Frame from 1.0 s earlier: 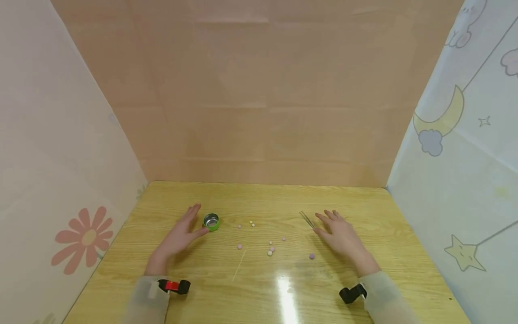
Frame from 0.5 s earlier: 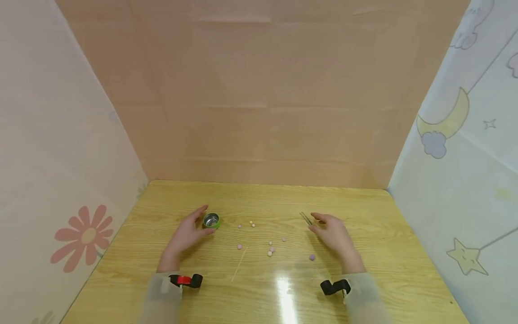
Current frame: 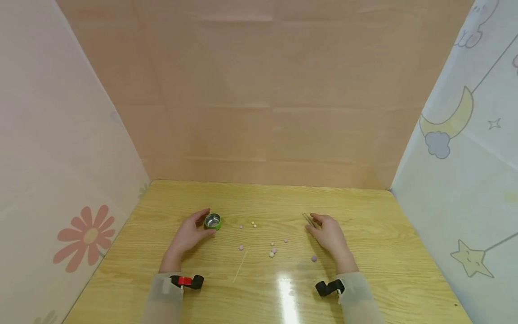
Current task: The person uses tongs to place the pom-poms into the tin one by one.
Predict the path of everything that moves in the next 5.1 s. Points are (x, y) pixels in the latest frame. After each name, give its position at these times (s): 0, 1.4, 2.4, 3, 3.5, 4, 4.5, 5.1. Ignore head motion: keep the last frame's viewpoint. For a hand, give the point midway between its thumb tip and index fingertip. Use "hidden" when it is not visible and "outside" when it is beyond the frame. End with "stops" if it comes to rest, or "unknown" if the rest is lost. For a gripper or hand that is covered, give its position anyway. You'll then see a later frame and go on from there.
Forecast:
metal tweezers: (311, 221) (315, 229) (327, 253) (326, 254) (326, 254) (324, 250) (308, 236) (268, 222)
large purple pom-pom: (314, 258) (314, 258) (314, 258) (314, 258) (314, 260) (312, 255) (296, 237) (257, 223)
right hand: (313, 222) (321, 233) (333, 256) (333, 258) (333, 258) (330, 254) (315, 240) (274, 226)

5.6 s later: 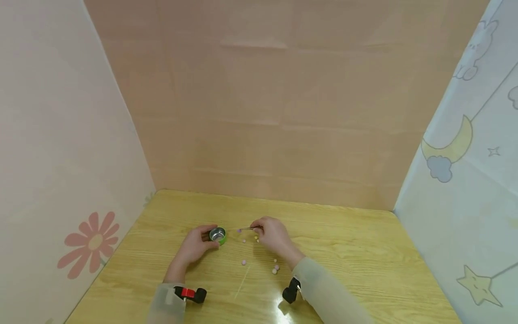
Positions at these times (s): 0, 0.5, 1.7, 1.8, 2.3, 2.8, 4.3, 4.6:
metal tweezers: (252, 228) (232, 229) (232, 232) (233, 232) (254, 229) (283, 237) (303, 253) (302, 254)
large purple pom-pom: (240, 230) (220, 232) hidden hidden hidden hidden hidden hidden
right hand: (256, 233) (238, 232) (236, 236) (237, 235) (255, 234) (285, 241) (305, 259) (306, 260)

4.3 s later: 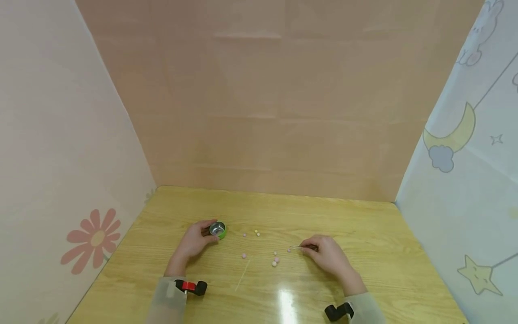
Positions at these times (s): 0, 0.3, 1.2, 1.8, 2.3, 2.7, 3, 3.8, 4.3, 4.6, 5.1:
metal tweezers: (302, 247) (301, 248) (301, 249) (301, 249) (300, 248) (300, 247) (301, 247) (301, 247) (300, 247) (290, 245) (282, 248)
small lilac pom-pom: (289, 250) (289, 250) (289, 250) (289, 250) (289, 250) (289, 250) (289, 250) (289, 250) (273, 248) stops
right hand: (305, 253) (305, 253) (305, 254) (305, 254) (304, 253) (305, 252) (305, 252) (305, 251) (303, 251) (293, 250) (285, 252)

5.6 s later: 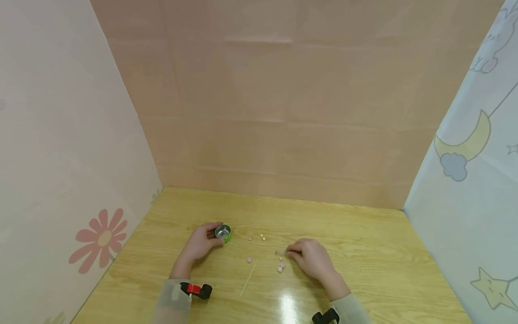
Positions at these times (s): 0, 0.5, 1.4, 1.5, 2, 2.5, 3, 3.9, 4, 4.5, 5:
metal tweezers: (287, 252) (289, 252) (292, 251) (292, 252) (278, 239) (242, 230) (235, 230) (237, 233) (238, 232) (242, 233) (257, 231)
small lilac pom-pom: (277, 253) (278, 252) (281, 252) (281, 252) (266, 239) (229, 231) (224, 232) hidden hidden hidden hidden
right hand: (291, 256) (292, 257) (295, 258) (295, 257) (280, 244) (244, 235) (237, 234) (241, 238) (242, 238) (244, 238) (259, 237)

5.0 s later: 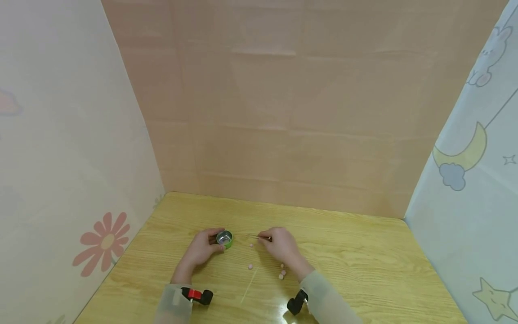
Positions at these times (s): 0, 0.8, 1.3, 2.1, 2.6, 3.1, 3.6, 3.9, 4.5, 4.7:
metal tweezers: (259, 237) (290, 250) (292, 256) (294, 263) (295, 268) (295, 269) (293, 270) stops
right hand: (261, 242) (290, 255) (293, 261) (296, 269) (299, 273) (298, 274) (296, 276) stops

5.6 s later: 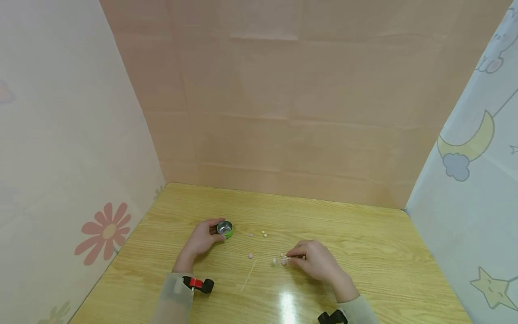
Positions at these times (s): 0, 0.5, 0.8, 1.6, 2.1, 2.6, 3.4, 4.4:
metal tweezers: (287, 257) (282, 249) (276, 241) (249, 235) (240, 229) (240, 229) (246, 230) (296, 247)
large cream pom-pom: (274, 260) (269, 250) (263, 240) (236, 234) (228, 228) (227, 231) hidden hidden
right hand: (292, 263) (286, 253) (279, 245) (251, 239) (242, 232) (243, 233) (248, 235) (299, 253)

